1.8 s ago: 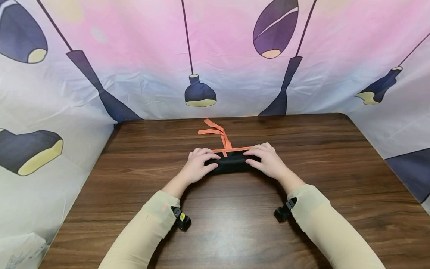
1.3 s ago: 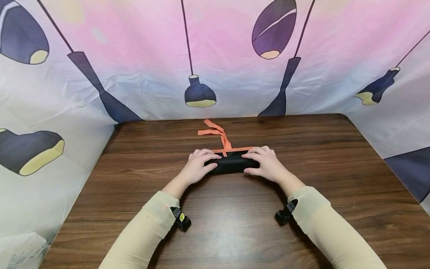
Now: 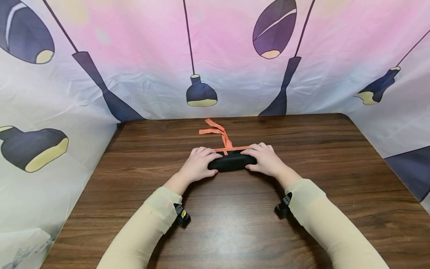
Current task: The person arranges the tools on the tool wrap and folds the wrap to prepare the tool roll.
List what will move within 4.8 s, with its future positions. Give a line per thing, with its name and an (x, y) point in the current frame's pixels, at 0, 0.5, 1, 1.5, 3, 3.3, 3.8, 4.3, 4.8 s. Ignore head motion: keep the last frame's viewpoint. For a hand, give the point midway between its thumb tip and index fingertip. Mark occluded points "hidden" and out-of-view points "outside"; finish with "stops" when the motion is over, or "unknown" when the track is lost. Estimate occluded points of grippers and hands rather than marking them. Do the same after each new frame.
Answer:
left hand: (215, 164) (215, 164) (214, 161) (214, 158) (215, 154) (215, 154) stops

